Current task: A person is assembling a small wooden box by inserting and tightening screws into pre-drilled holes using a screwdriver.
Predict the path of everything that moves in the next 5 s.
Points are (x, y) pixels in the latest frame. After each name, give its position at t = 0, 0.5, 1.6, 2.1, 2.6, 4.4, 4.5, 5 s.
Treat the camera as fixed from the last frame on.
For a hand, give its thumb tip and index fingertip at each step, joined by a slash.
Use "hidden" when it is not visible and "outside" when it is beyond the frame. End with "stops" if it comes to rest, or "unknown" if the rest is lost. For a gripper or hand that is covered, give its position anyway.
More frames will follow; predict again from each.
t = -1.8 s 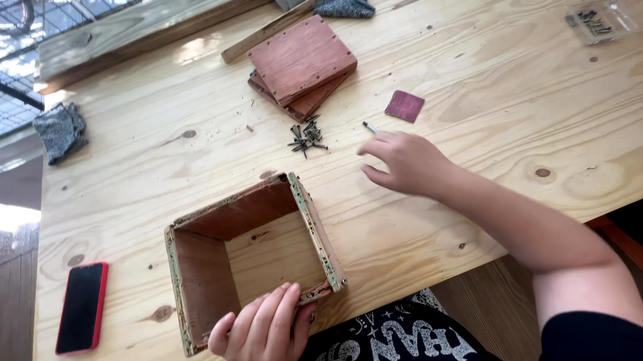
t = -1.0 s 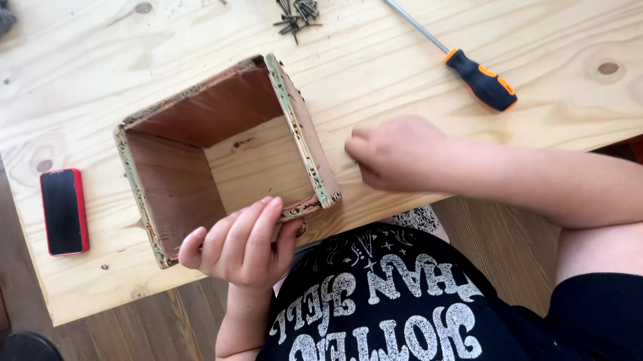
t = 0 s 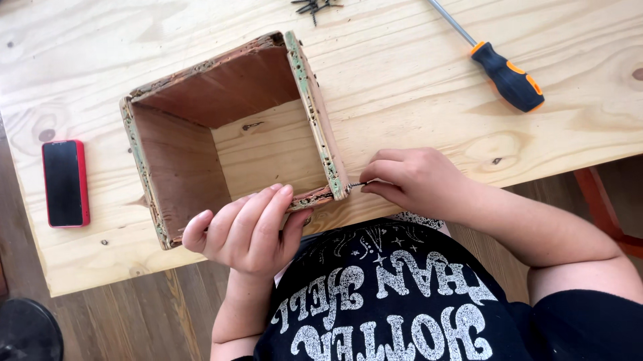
black and orange screwdriver: (478, 48) (478, 48) (495, 174) (495, 174) (500, 177) (510, 159) (507, 156) (507, 165)
right hand: (365, 188)/(368, 182) (379, 177)/(381, 156) (584, 172)/(594, 153) (587, 172)/(593, 153) (597, 176)/(597, 154) (622, 141)/(599, 131) (614, 135)/(590, 130) (621, 152)/(584, 147)

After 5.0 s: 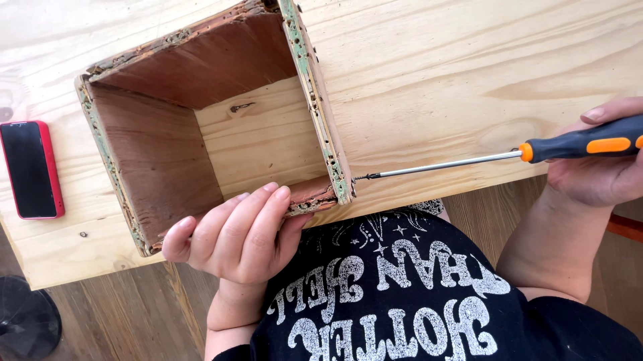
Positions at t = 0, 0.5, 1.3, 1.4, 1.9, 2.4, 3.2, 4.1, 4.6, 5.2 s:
black and orange screwdriver: (525, 152) (523, 150) (512, 154) (510, 150) (507, 157) (506, 154) (505, 149) (498, 139) (498, 144) (501, 138)
open wooden box frame: (215, 126) (214, 126) (214, 128) (212, 129) (210, 133) (210, 135) (210, 134) (211, 134) (212, 131) (195, 138)
small black screw: (361, 178) (359, 177) (358, 180) (358, 179) (356, 178) (357, 178) (357, 180) (357, 179) (355, 178) (374, 167)
left hand: (299, 219)/(283, 194) (297, 219)/(282, 194) (297, 220)/(283, 198) (296, 222)/(281, 198) (293, 222)/(281, 198) (292, 223)/(282, 198) (293, 224)/(283, 199) (291, 223)/(282, 197) (292, 219)/(282, 197) (284, 223)/(278, 193)
right hand: outside/(614, 134) outside/(610, 123) outside/(613, 113) outside/(618, 99) outside/(611, 113) outside/(620, 103) (637, 134)/(614, 97) (620, 117)/(602, 86) (613, 119)/(592, 98) (533, 137)/(563, 127)

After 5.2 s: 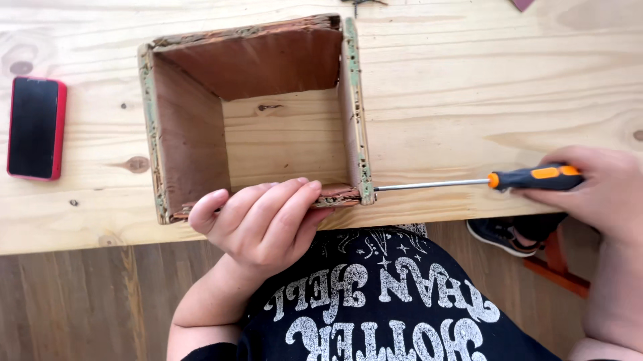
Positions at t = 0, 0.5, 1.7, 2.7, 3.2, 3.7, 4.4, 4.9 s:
black and orange screwdriver: (492, 180) (483, 194) (477, 185) (477, 190) (475, 188) (477, 187) (483, 188) (513, 198)
open wooden box frame: (256, 120) (245, 127) (242, 131) (241, 131) (242, 131) (243, 130) (252, 129) (265, 127)
left hand: (320, 209)/(314, 185) (309, 216)/(309, 187) (309, 217)/(306, 188) (308, 216)/(306, 190) (308, 217)/(306, 191) (310, 215)/(308, 189) (317, 215)/(312, 190) (325, 212)/(311, 190)
right hand: (520, 184)/(545, 179) (517, 194)/(543, 179) (590, 188)/(578, 161) (573, 186)/(566, 178) (581, 181)/(573, 166) (581, 183)/(577, 167) (570, 164)/(557, 178) (577, 182)/(568, 183)

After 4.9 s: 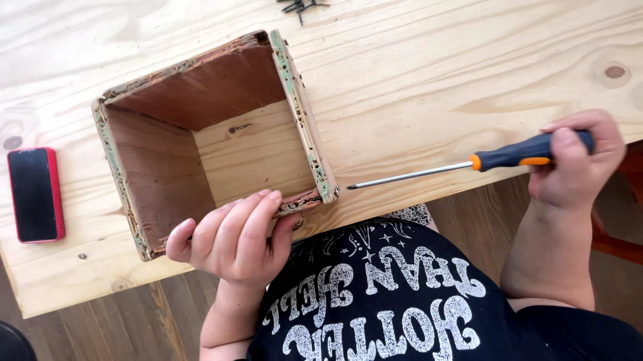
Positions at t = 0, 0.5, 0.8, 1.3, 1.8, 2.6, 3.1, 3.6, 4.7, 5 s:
black and orange screwdriver: (475, 162) (484, 161) (488, 166) (478, 137) (475, 142) (254, 98) stops
open wooden box frame: (214, 146) (222, 144) (222, 143) (219, 143) (211, 144) (192, 160) (185, 161) (217, 132) (210, 139) (202, 148)
small black screw: hidden hidden hidden hidden hidden hidden (323, 6) (361, 159) (342, 177) (336, 190)
left hand: (290, 215)/(276, 196) (295, 213)/(277, 197) (294, 214)/(277, 198) (291, 213)/(278, 197) (286, 216)/(274, 196) (273, 221)/(264, 199) (268, 223)/(258, 199) (292, 202)/(278, 182) (284, 206)/(272, 187) (282, 212)/(270, 189)
right hand: (556, 131)/(548, 134) (573, 138)/(566, 134) (596, 151)/(581, 134) (576, 92)/(552, 94) (583, 96)/(553, 99) (329, 7)/outside (336, 14)/(336, 5) (367, 156)/(365, 154) (362, 119)/(356, 97) outside

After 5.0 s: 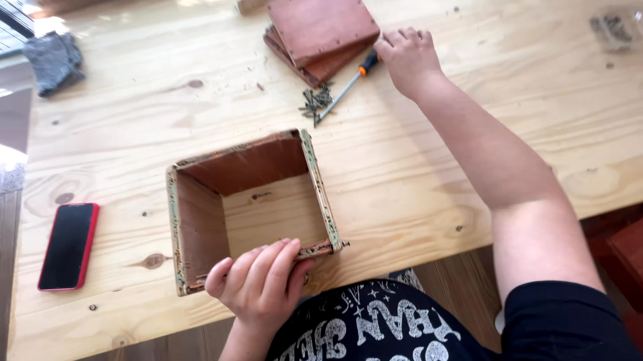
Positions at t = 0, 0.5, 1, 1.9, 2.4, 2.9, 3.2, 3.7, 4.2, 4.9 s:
black and orange screwdriver: (363, 71) (371, 80) (399, 82) (448, 198) (441, 209) (445, 222) (438, 211) (444, 218) (441, 218) (440, 214)
open wooden box frame: (252, 211) (248, 213) (251, 208) (261, 199) (261, 196) (259, 195) (259, 195) (258, 196) (255, 198) (247, 209)
small black screw: (345, 245) (339, 246) (345, 243) (352, 234) (342, 244) stops
right hand: (399, 67)/(378, 53) (403, 76)/(395, 63) (434, 58)/(450, 50) (498, 174)/(504, 168) (492, 193)/(498, 185) (507, 212)/(511, 201) (502, 197)/(494, 186) (513, 198)/(500, 195) (515, 198)/(500, 197) (498, 188)/(491, 189)

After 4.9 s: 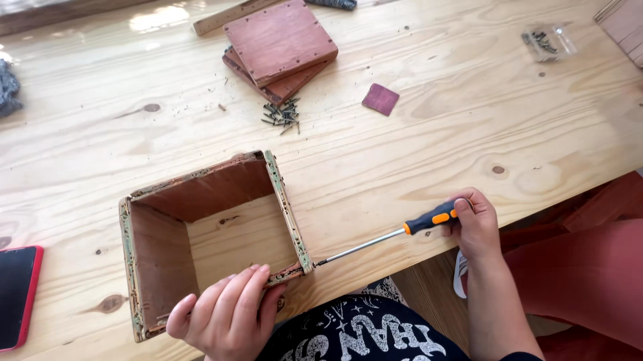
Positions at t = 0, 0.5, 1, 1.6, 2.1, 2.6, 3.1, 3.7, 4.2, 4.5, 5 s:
small black screw: (315, 265) (318, 263) (324, 262) (328, 261) (331, 265) hidden hidden hidden hidden hidden hidden
right hand: (457, 198)/(451, 199) (458, 199)/(451, 200) (461, 201)/(454, 202) (463, 202)/(455, 204) (466, 212)/(461, 202) (469, 211)/(460, 200) (458, 210)/(450, 196) (459, 204)/(451, 203) (460, 202)/(453, 202) (459, 211)/(455, 198) (453, 208)/(449, 200)

